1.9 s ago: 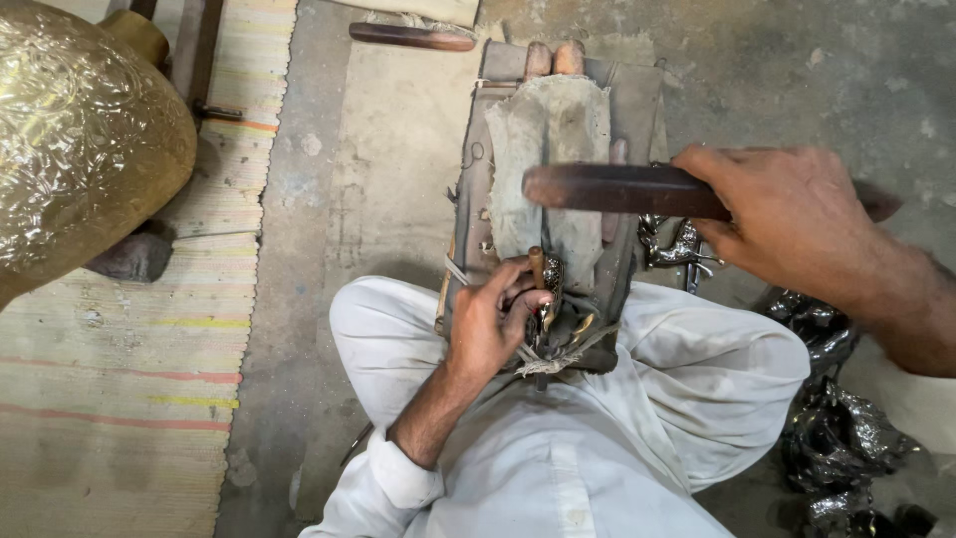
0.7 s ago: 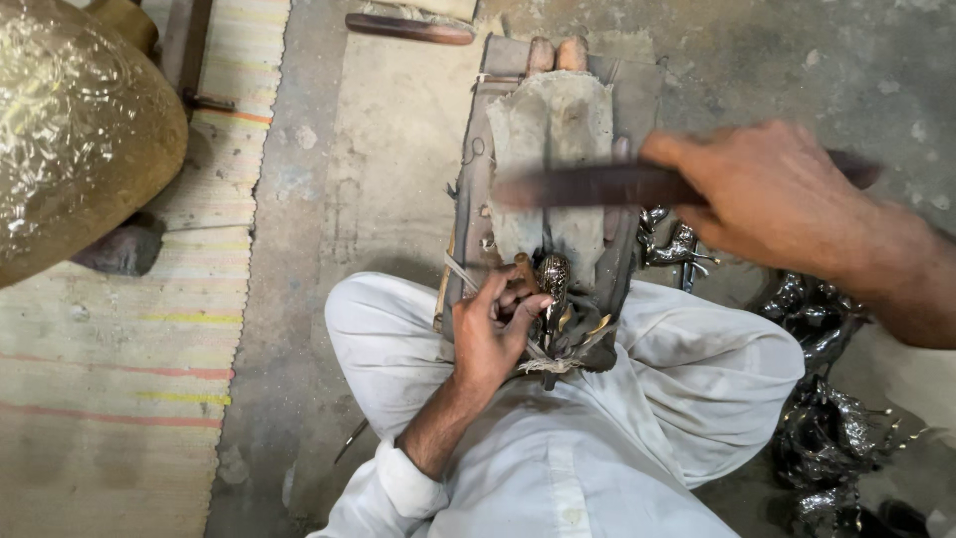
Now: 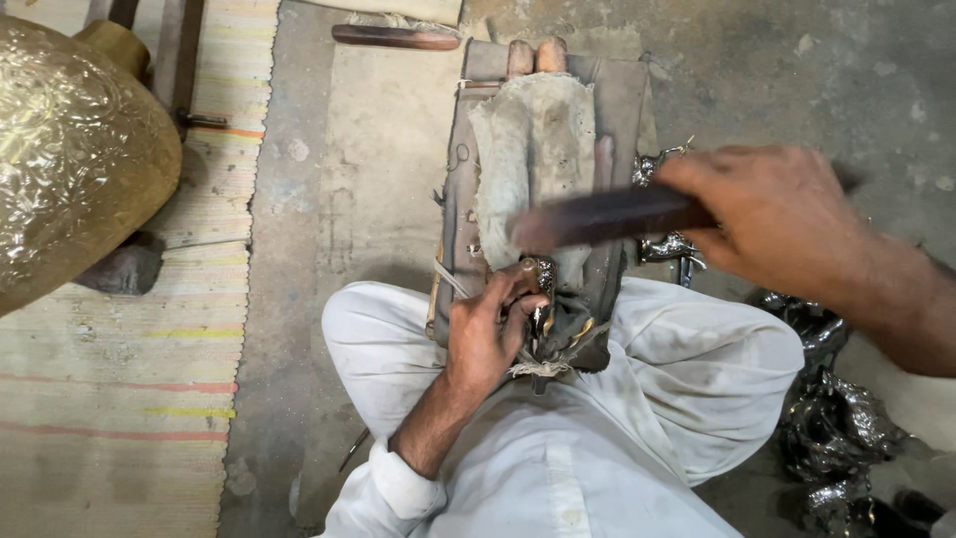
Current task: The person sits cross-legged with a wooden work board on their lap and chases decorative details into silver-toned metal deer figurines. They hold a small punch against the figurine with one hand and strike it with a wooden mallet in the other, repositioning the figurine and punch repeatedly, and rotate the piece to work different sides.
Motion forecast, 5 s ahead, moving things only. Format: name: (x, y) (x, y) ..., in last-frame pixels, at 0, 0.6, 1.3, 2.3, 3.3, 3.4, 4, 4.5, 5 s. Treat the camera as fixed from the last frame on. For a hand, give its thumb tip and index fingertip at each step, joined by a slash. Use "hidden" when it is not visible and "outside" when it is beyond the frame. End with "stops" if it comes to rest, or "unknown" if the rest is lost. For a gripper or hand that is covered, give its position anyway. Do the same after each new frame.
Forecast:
dark wooden mallet stick: (684, 205) (720, 198) (680, 185) (738, 269) (709, 289) (726, 284) (724, 285) (734, 280) (732, 279)
small wooden-handled punch: (532, 279) (527, 281) (526, 279) (559, 291) (575, 288) (576, 288) (562, 289) (571, 287) (573, 289)
left hand: (532, 296)/(526, 263) (535, 297)/(526, 266) (527, 299)/(518, 262) (552, 302)/(563, 273) (569, 309)/(574, 275) (566, 310)/(571, 274) (559, 310)/(564, 274) stops
right hand: (689, 230)/(669, 193) (710, 229)/(677, 184) (690, 220)/(676, 183) (731, 286)/(721, 243) (707, 309)/(711, 264) (708, 297)/(727, 256) (709, 303)/(719, 260) (725, 304)/(720, 249) (727, 301)/(730, 261)

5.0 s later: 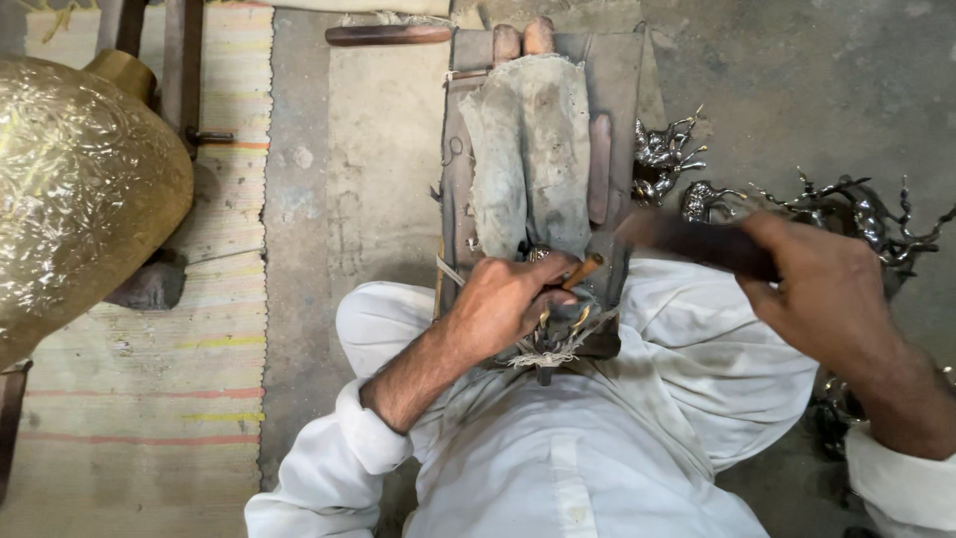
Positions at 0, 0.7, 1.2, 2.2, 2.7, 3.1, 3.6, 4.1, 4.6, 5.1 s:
dark wooden mallet stick: (747, 254) (753, 267) (760, 246) (728, 211) (735, 179) (738, 226) (724, 254) (694, 322) hidden hidden
small wooden-handled punch: (577, 276) (583, 276) (584, 277) (540, 277) (543, 279) (545, 283) (479, 307) (465, 297) (422, 243) (389, 201)
grey tie-down cord: (539, 359) (539, 359) (539, 359) (539, 359) (539, 359) (539, 359) (539, 359) (539, 359) (530, 338) (482, 289)
left hand: (563, 298)/(570, 267) (573, 298)/(582, 265) (578, 301)/(584, 268) (545, 296)/(534, 263) (537, 295)/(536, 258) (542, 299)/(537, 265) (503, 330)/(483, 303) (489, 317)/(468, 291) (472, 219)/(478, 201) (395, 162)/(403, 181)
right hand: (743, 277)/(744, 235) (734, 284)/(739, 241) (723, 273)/(746, 229) (718, 232)/(683, 195) (713, 223)/(733, 186) (728, 248)/(705, 211) (689, 279)/(696, 235) (660, 335)/(665, 316) (574, 366)/(591, 305) (557, 356)/(554, 334)

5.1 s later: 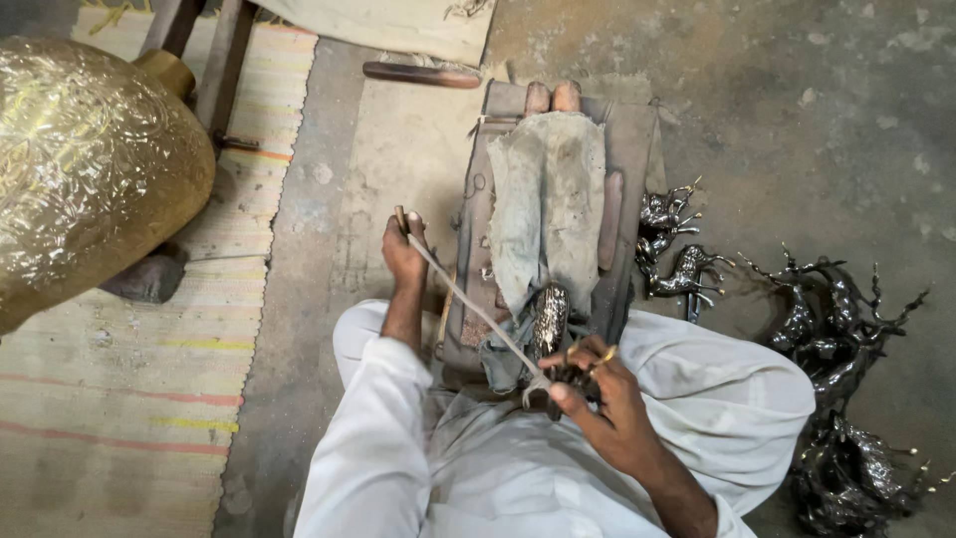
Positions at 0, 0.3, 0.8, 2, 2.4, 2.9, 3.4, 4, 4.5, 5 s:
small wooden-handled punch: (403, 224) (449, 338) (492, 367) (532, 394) (491, 364) (411, 264) hidden hidden (417, 258) (428, 264)
silver deer figurine: (551, 320) (561, 329) (584, 331) (546, 315) stops
grey tie-down cord: (485, 318) (508, 370) (527, 377) (462, 348) (525, 366) (483, 323) (500, 330) (501, 332) (550, 353) (550, 353)
left hand: (416, 189)/(420, 208) (489, 357)/(474, 345) (501, 363)/(490, 331) (525, 409)/(521, 385) (502, 371)/(508, 368) (420, 275)/(430, 255) (512, 211)/(518, 198) (498, 234)/(519, 234) (433, 243)/(435, 231) (447, 277)/(439, 254)
right hand: (554, 392)/(552, 370) (587, 385)/(602, 360) (672, 329)/(704, 323) (552, 346)/(543, 313) (563, 353)/(545, 312) (538, 381)/(543, 311) (536, 386)/(541, 317) (535, 391)/(539, 320) (539, 359)/(538, 319) (546, 377)/(551, 316)

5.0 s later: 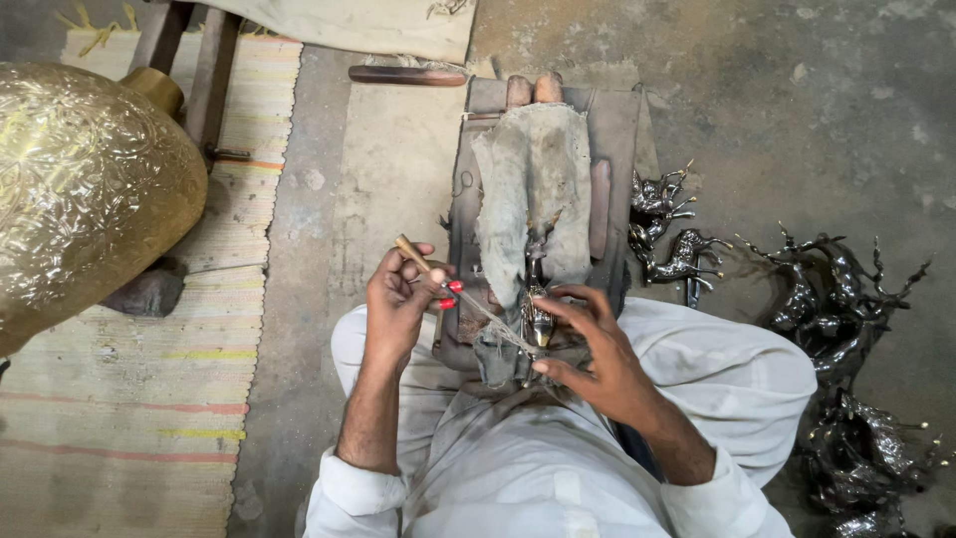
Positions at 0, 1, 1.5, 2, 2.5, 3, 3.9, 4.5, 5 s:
dark wooden mallet stick: (633, 451) (712, 357) (716, 264) (711, 232) (703, 228) (703, 233) (676, 194) (674, 193) (653, 178)
small wooden-handled punch: (421, 263) (568, 278) (568, 281) (557, 282) (550, 282) (542, 282) (523, 277) (513, 274) (499, 274)
left hand: (441, 276)/(431, 253) (570, 306)/(563, 268) (569, 309)/(565, 273) (561, 311)/(550, 276) (555, 309)/(547, 275) (547, 306)/(534, 268) (528, 304)/(518, 267) (517, 299)/(512, 262) (503, 297)/(502, 264)
right hand: (544, 370)/(546, 309) (690, 353)/(675, 339) (710, 290)/(704, 241) (710, 274)/(701, 229) (706, 263)/(698, 218) (697, 251)/(690, 208) (682, 230)/(663, 195) (672, 217)/(655, 181) (653, 205)/(639, 172)

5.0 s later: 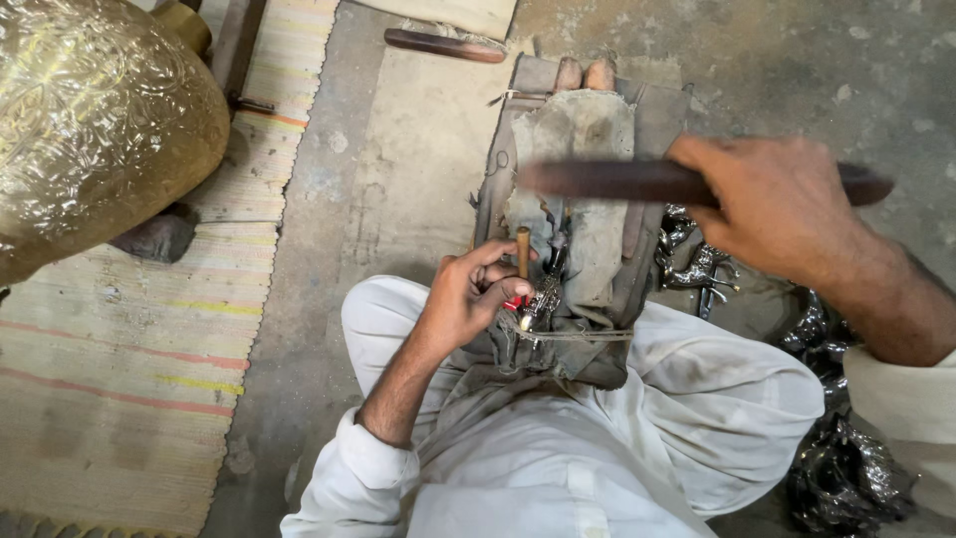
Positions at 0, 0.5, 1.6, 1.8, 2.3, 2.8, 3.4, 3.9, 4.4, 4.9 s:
dark wooden mallet stick: (702, 182) (694, 221) (673, 290) (696, 282) (767, 210) (764, 209) (777, 221) (789, 228) (774, 232) (782, 203)
small wooden-handled punch: (523, 262) (498, 257) (556, 270) (562, 276) (564, 273) (562, 281) (575, 291) (577, 286) (569, 274) (571, 273)
left hand: (524, 285)/(528, 251) (510, 271)/(505, 246) (564, 295)/(559, 264) (570, 298)/(565, 264) (574, 297)/(562, 267) (568, 301)/(558, 270) (580, 311)/(568, 280) (580, 305)/(571, 268) (578, 299)/(562, 265) (581, 298)/(564, 262)
right hand: (693, 210)/(683, 174) (670, 247)/(663, 212) (660, 312)/(643, 290) (666, 311)/(666, 282) (746, 235)/(704, 189) (746, 233)/(714, 188) (761, 245)/(737, 200) (783, 249)/(757, 206) (762, 264)/(745, 219) (751, 233)/(735, 189)

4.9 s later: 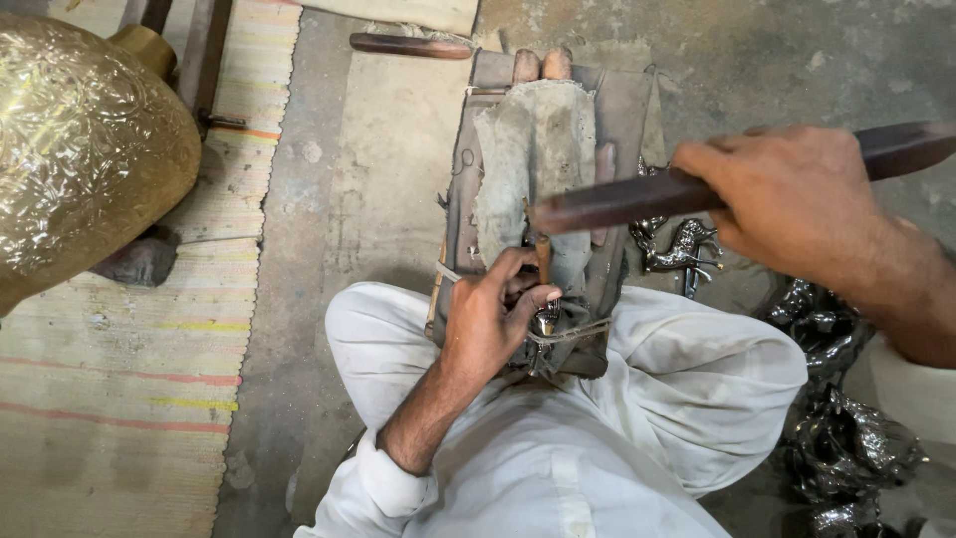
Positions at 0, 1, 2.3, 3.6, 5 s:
dark wooden mallet stick: (744, 179) (730, 185) (755, 196) (680, 372) hidden
small wooden-handled punch: (542, 266) (539, 267) (553, 268) (446, 301) (541, 391)
silver deer figurine: (545, 308) (545, 308) (545, 308) (545, 308) (572, 325)
grey tie-down cord: (547, 339) (547, 339) (547, 339) (547, 339) (485, 324)
left hand: (554, 290)/(535, 255) (546, 289)/(534, 253) (566, 289)/(545, 263) (453, 316)/(467, 307) (539, 405)/(550, 380)
right hand: (717, 212)/(697, 169) (714, 209)/(686, 173) (738, 227)/(725, 179) (665, 360)/(677, 337) (589, 356)/(589, 306)

